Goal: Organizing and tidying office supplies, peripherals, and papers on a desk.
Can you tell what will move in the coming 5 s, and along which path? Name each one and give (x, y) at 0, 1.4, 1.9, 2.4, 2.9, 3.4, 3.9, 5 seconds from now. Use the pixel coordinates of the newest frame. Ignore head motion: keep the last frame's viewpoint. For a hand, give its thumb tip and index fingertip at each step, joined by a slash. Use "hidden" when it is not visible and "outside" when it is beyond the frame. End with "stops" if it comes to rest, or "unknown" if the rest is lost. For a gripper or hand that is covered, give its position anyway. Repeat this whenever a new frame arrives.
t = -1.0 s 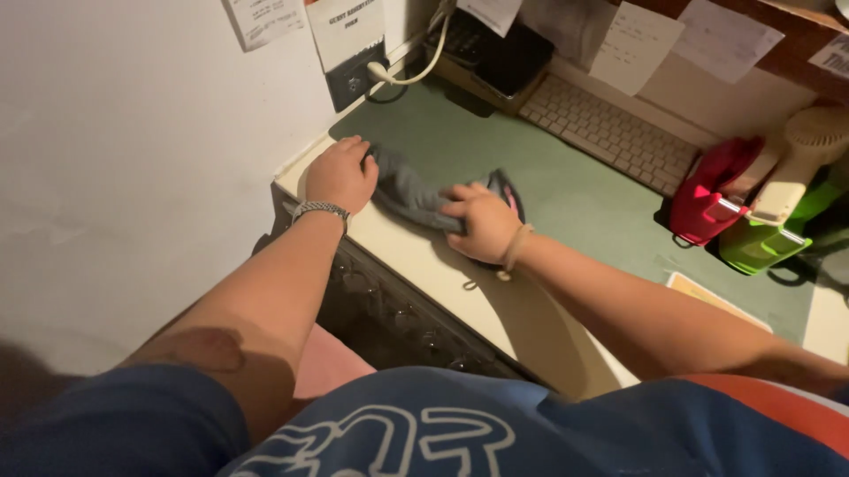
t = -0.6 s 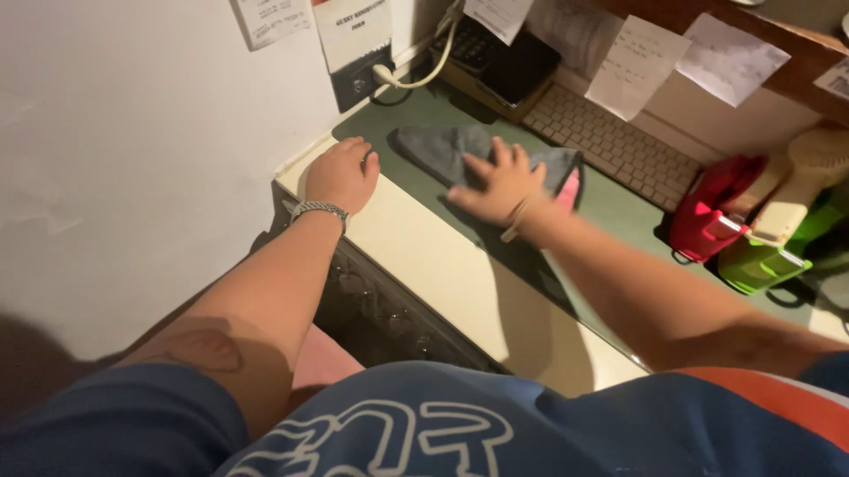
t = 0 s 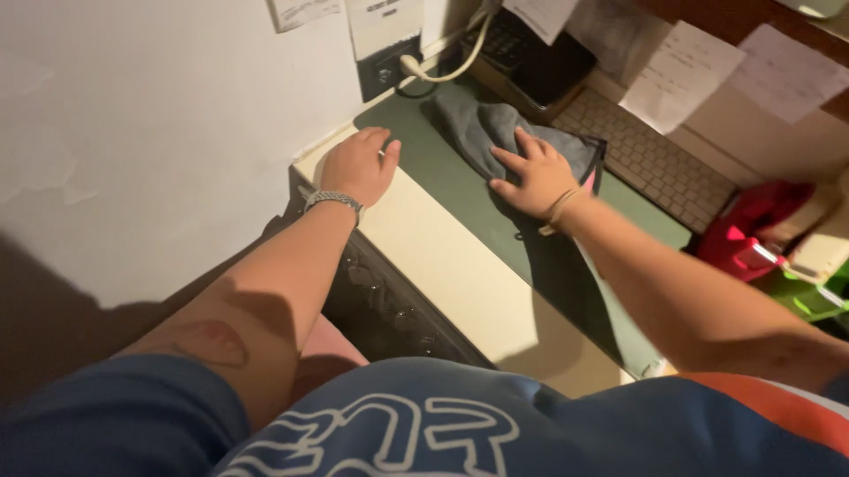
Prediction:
gray and pink cleaning cloth: (517, 146) (481, 144) (369, 193) (404, 184) (510, 263) (613, 330) (602, 236) (798, 429)
left hand: (393, 144)/(385, 136) (513, 160)/(491, 116) (383, 199)/(365, 171) (421, 185)/(397, 159) (511, 237)/(489, 218) (613, 322)/(610, 295) (621, 259)/(609, 226) (763, 361)/(771, 378)
right hand: (493, 180)/(491, 144) (611, 280)/(621, 244) (612, 280)/(622, 246) (613, 281)/(622, 247) (626, 286)/(630, 254) (712, 384)/(728, 351) (732, 400)/(730, 382) (804, 452)/(844, 412)

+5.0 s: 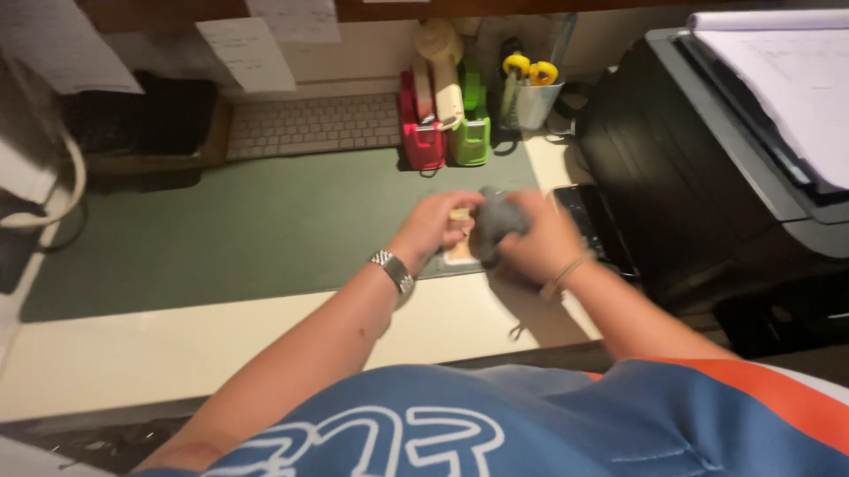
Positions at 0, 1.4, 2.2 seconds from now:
gray and pink cleaning cloth: (499, 225) (488, 292) (465, 280)
cream handheld fan: (443, 72) (451, 61) (370, 181)
left hand: (459, 199)/(477, 203) (467, 115)/(453, 77) (382, 229)/(356, 180)
right hand: (509, 237)/(508, 193) (510, 303)/(500, 258) (492, 268)/(486, 235)

